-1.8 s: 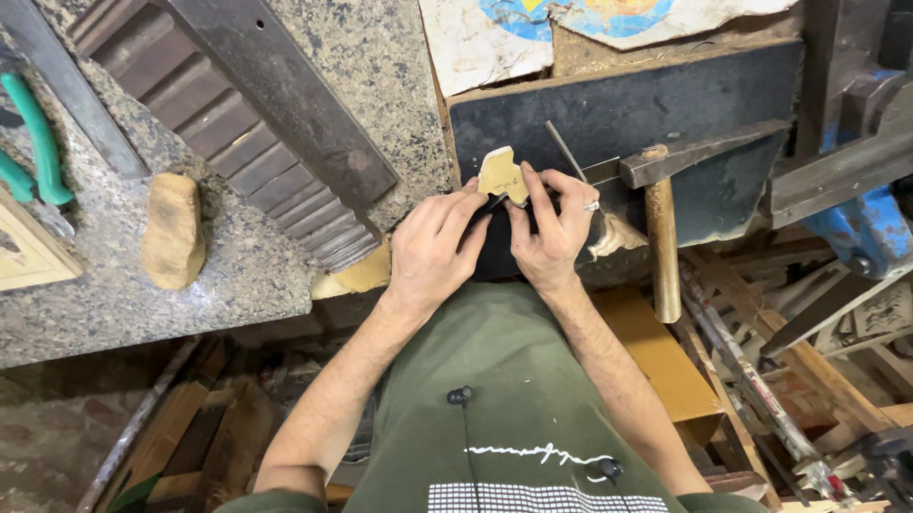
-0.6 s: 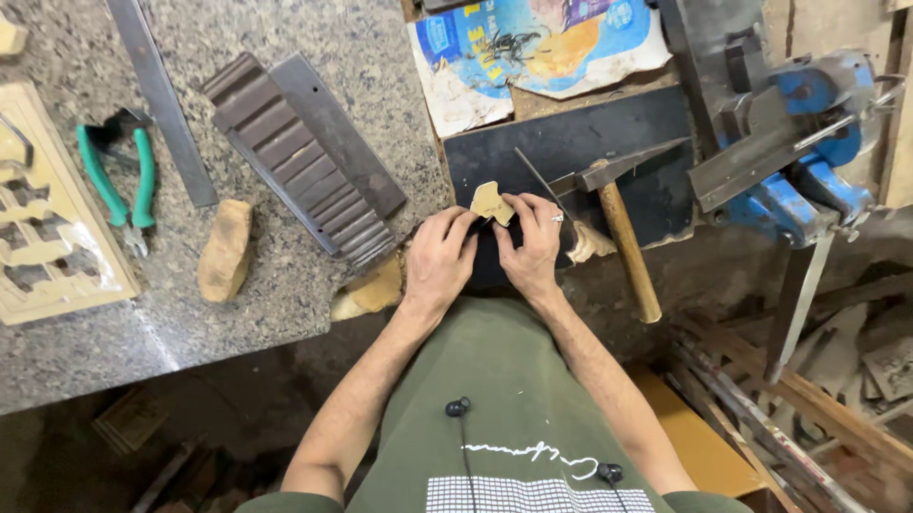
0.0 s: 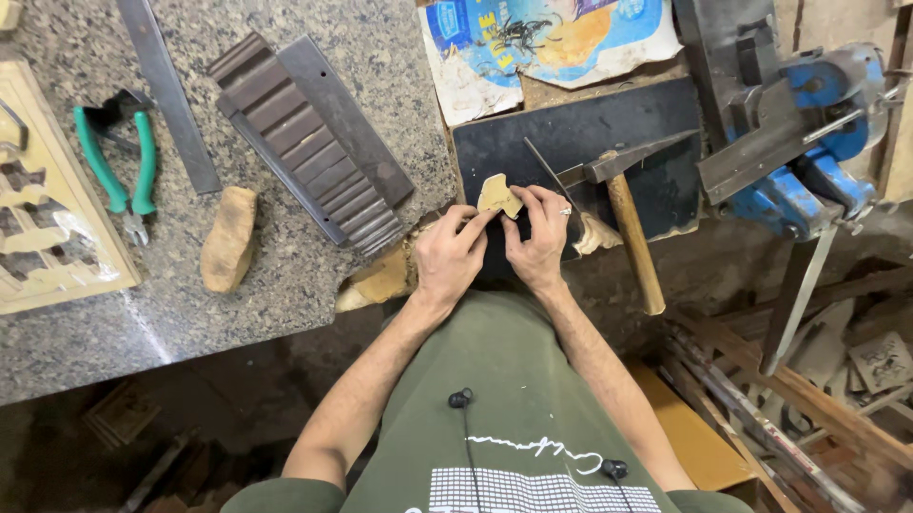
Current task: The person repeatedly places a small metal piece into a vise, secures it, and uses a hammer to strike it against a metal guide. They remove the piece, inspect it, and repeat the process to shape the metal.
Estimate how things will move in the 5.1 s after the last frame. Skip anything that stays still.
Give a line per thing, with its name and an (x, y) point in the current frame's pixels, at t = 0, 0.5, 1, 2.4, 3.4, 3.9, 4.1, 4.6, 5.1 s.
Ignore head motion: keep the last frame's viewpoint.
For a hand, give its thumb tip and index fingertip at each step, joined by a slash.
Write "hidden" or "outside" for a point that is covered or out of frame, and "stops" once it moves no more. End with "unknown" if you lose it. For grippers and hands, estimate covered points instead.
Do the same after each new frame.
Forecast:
small dark steel strip: (495, 215) (629, 166) (834, 89) (852, 28) (821, 36) (884, 63) outside (622, 293) (434, 249)
small shaped wooden template: (498, 197) (547, 195) (532, 206) (532, 206) (532, 206) (532, 206) (532, 206) (532, 206) (511, 241)
long steel lever of the blue bending vise: (797, 301) (797, 301) (741, 321) (751, 315) (749, 325) (742, 334) (787, 328) (854, 355) (854, 355)
left hand: (482, 229)/(491, 211) (565, 221)/(576, 202) (826, 108)/(852, 76) (817, 47)/(844, 31) (786, 48)/(822, 35) (860, 64)/(899, 45) outside (613, 297)/(646, 270) (429, 260)/(427, 238)
right hand: (507, 216)/(516, 189) (642, 275)/(687, 258) (751, 378)/(764, 387) (764, 384)/(769, 384) (759, 389)/(762, 384) (737, 386)/(744, 378) (785, 363)/(816, 354) (639, 296)/(649, 270) (508, 258)/(530, 225)

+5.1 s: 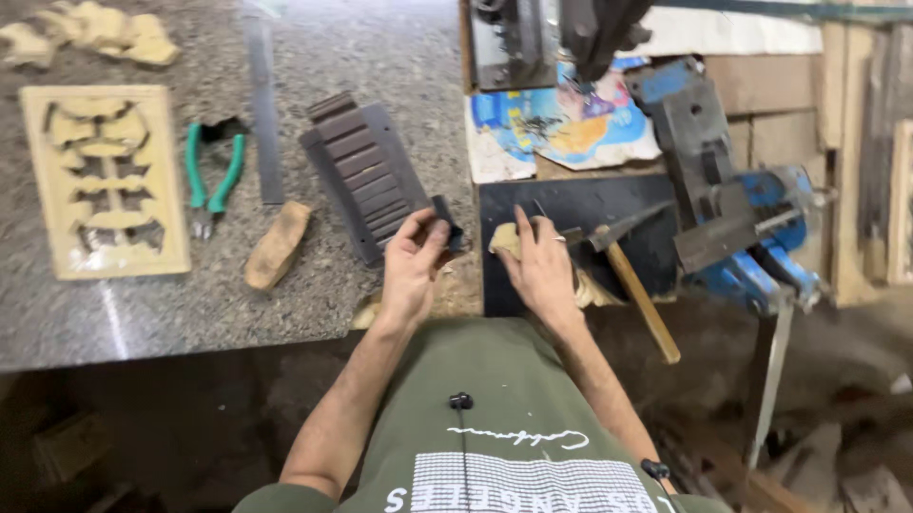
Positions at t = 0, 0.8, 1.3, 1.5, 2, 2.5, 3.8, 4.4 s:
small dark steel strip: (447, 222) (563, 247) (581, 265) (584, 270) (535, 254) (563, 281) (427, 228) (435, 227)
small shaped wooden template: (505, 239) (594, 262) (607, 279) (611, 282) (566, 242) (557, 209) stops
wooden-handled hammer: (628, 278) (628, 278) (628, 278) (628, 278) (628, 278) (628, 278) (555, 294) (494, 292)
left hand: (442, 229)/(443, 215) (567, 275)/(562, 244) (584, 291)/(586, 262) (587, 293)/(590, 263) (535, 269)/(538, 245) (550, 288)/(559, 271) (426, 241)/(427, 246) (430, 245)/(432, 246)
right hand: (502, 249)/(522, 216) (608, 281)/(625, 235) (622, 306)/(650, 255) (626, 307)/(652, 257) (567, 252)/(579, 227) (576, 270)/(575, 257) (547, 349)/(573, 316) (500, 345)/(512, 310)

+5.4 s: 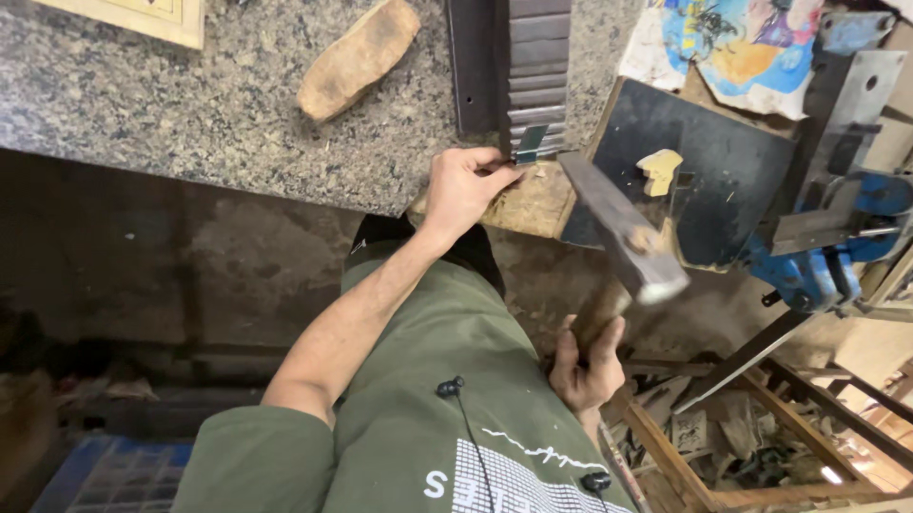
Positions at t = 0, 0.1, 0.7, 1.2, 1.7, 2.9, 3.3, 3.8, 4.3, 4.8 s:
wooden-handled hammer: (622, 282) (603, 272) (616, 295) (580, 273) (578, 253) (563, 254) (594, 274) (564, 247) (565, 242) (684, 246)
right hand: (564, 325)/(615, 307) (561, 321)/(610, 306) (558, 330)/(614, 320) (550, 325)/(589, 304) (551, 320)/(594, 294) (544, 322)/(581, 295) (557, 322)/(600, 297) (547, 318)/(580, 289) (545, 316)/(583, 281) (638, 305)/(692, 287)

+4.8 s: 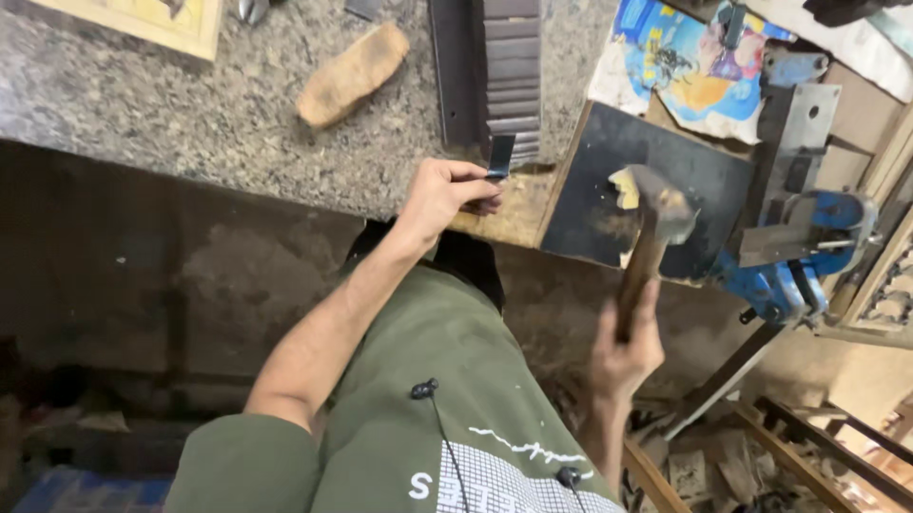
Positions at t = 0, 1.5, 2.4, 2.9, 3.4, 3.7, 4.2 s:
small dark steel strip: (499, 157) (617, 176) (634, 207) (601, 243) (591, 258) (559, 218) (552, 221)
small shaped wooden template: (625, 187) (646, 223) (645, 234) (607, 276) (598, 292) (588, 219) (614, 201)
left hand: (489, 189)/(494, 192) (608, 198)/(602, 167) (599, 238)/(606, 224) (560, 282)/(573, 261) (552, 301)/(568, 277) (535, 253)/(540, 230) (531, 259)/(533, 216)
right hand: (607, 305)/(651, 283) (629, 224)/(648, 219) (636, 244)/(653, 227) (609, 283)/(638, 261) (609, 298)/(634, 273) (601, 226)/(608, 212) (565, 223)/(574, 200)

